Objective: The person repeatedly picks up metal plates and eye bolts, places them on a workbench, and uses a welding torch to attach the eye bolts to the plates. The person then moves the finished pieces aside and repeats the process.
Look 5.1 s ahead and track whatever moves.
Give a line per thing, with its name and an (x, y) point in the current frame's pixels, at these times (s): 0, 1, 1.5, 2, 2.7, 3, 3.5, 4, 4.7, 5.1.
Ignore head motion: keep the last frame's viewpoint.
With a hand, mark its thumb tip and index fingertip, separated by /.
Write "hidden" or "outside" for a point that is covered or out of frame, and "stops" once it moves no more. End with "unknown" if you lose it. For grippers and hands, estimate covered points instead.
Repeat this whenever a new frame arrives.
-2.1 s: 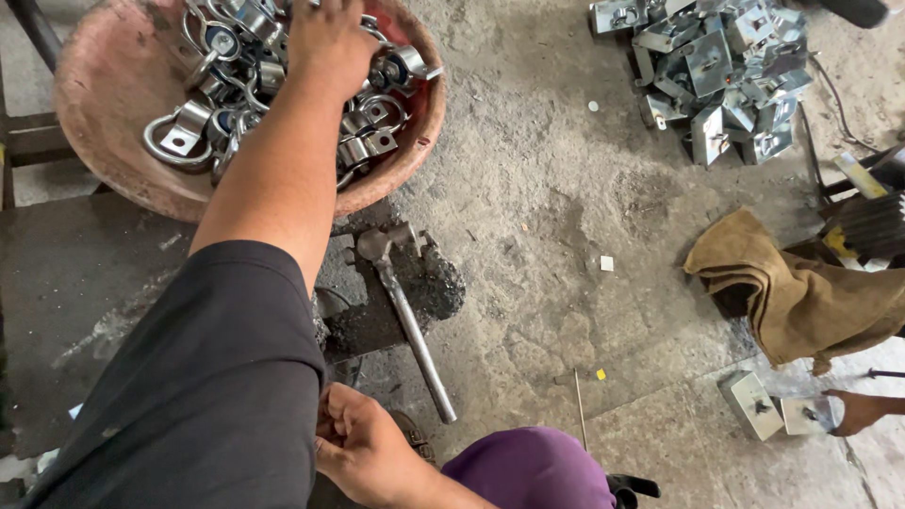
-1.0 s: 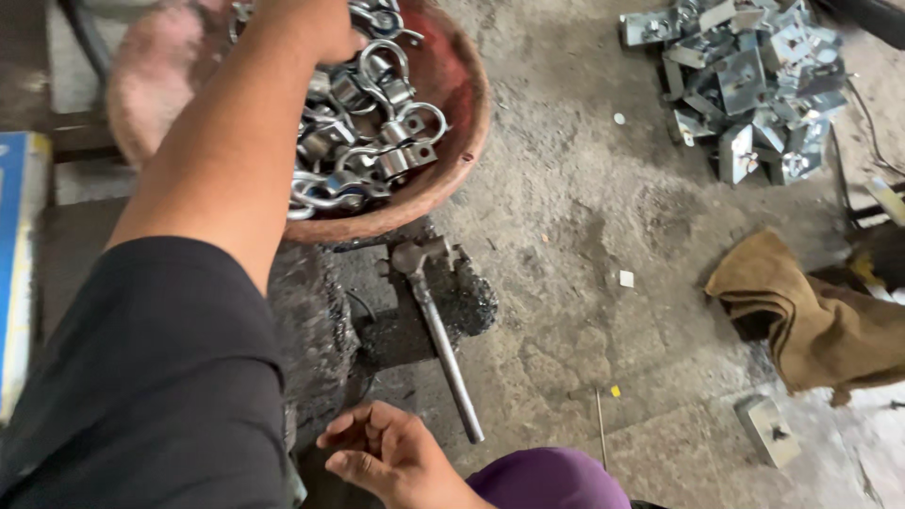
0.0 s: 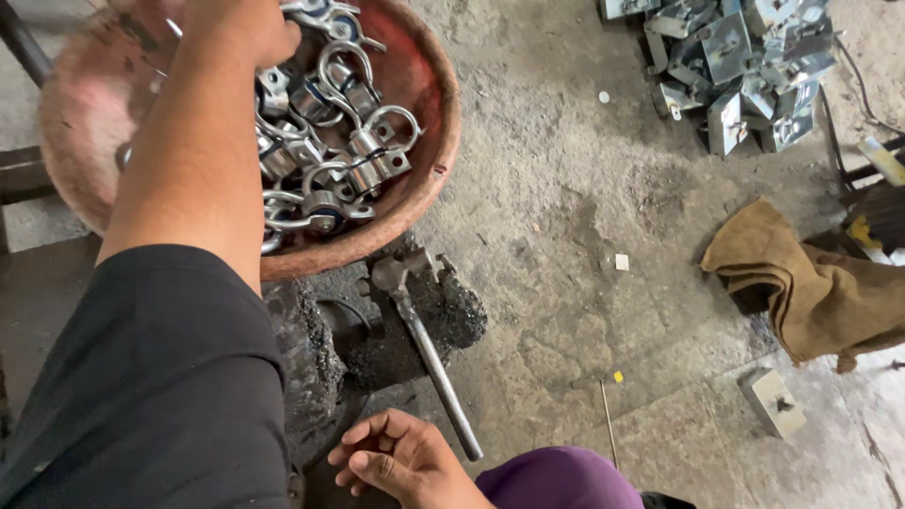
steel eye bolt with bearing clamp: hidden (199, 147) (188, 239) outside (217, 424) (211, 429) (211, 415) (222, 404) (249, 391) (260, 400)
steel-handled hammer: (423, 346) (423, 346) (423, 346) (423, 346) (415, 312) (436, 281) outside outside (336, 496) (366, 475)
left hand: (294, 33)/(280, 2) (206, 207)/(180, 186) (167, 245)/(180, 230) (255, 486)/(259, 471) (183, 392)/(190, 378) (180, 398)/(181, 385) (189, 387)/(186, 367) (202, 388)/(204, 356) (215, 359)/(206, 345) (218, 359)/(209, 358)
right hand: (363, 447)/(354, 440) (313, 475)/(308, 456) (321, 452)/(344, 380) outside (427, 342)/(441, 315) (458, 326)/(469, 292) (519, 489)/(540, 459) outside unknown

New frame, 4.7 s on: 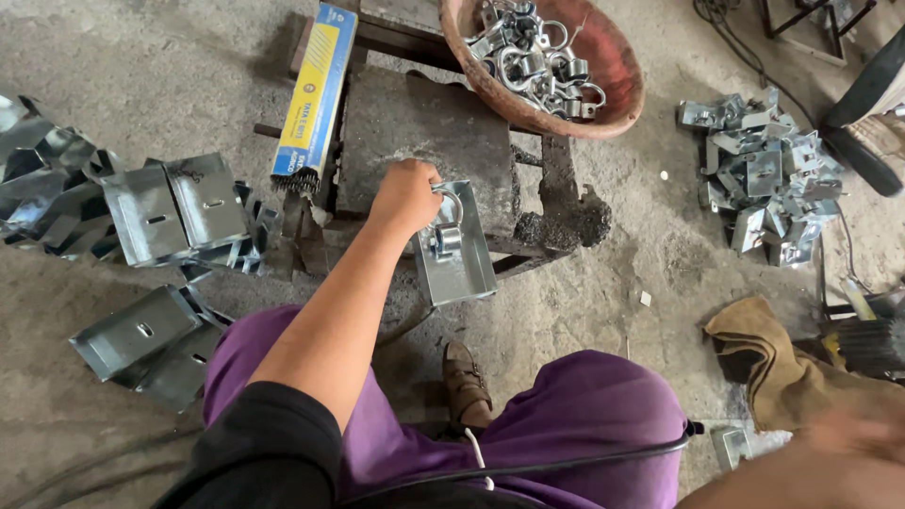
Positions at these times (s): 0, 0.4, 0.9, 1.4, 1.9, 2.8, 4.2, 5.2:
steel eye bolt with bearing clamp: (445, 226) (452, 233) (469, 143) (457, 161) (450, 151) (443, 156) stops
slotted galvanized metal plate: (454, 250) (466, 251) (507, 153) (473, 165) (463, 165) stops
steel-handled hammer: (536, 275) (561, 267) (585, 228) (579, 236) stops
welding electrode holder with rod and cable: (692, 428) (692, 428) (692, 428) (692, 428) (692, 428) (691, 389) (567, 239) (563, 241)
left hand: (439, 194)/(436, 183) (444, 194)/(437, 192) (474, 175)/(471, 178) (456, 174)/(459, 150) (452, 154)/(450, 145) (429, 150)/(438, 143) stops

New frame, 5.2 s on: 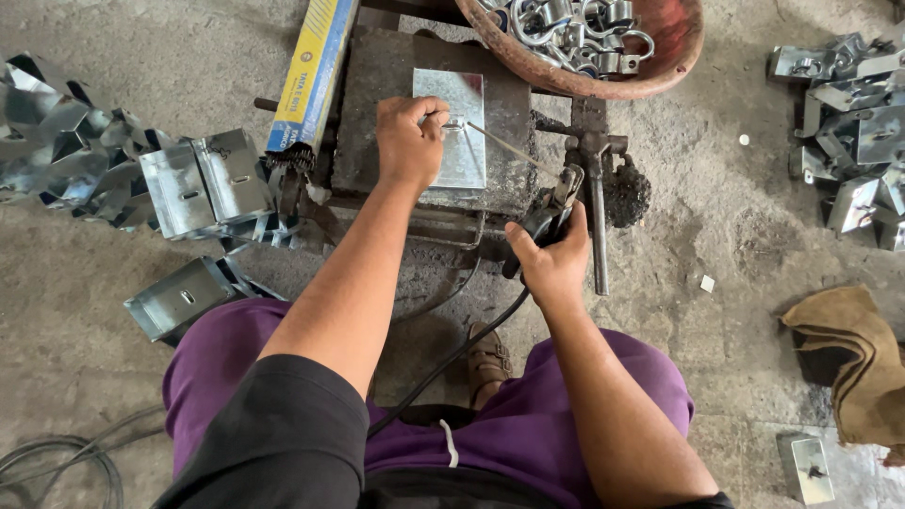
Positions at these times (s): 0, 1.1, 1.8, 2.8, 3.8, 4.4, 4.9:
steel eye bolt with bearing clamp: (452, 124) (452, 122) (452, 125) (450, 127) (457, 130) (458, 144) (468, 178)
slotted galvanized metal plate: (450, 129) (450, 126) (449, 129) (450, 130) (451, 133) (456, 151) (464, 188)
welding electrode holder with rod and cable: (547, 215) (546, 215) (541, 219) (540, 220) (555, 225) (555, 262) (592, 326)
left hand: (434, 117)/(445, 111) (434, 113)/(446, 110) (435, 115)/(446, 111) (436, 120)/(445, 110) (441, 121)/(444, 115) (440, 141)/(448, 131) (447, 163)/(447, 163)
right hand: (513, 225)/(543, 211) (512, 225)/(542, 209) (508, 227)/(538, 211) (505, 231)/(537, 208) (514, 230)/(551, 209) (512, 255)/(544, 238) (542, 293)/(575, 269)

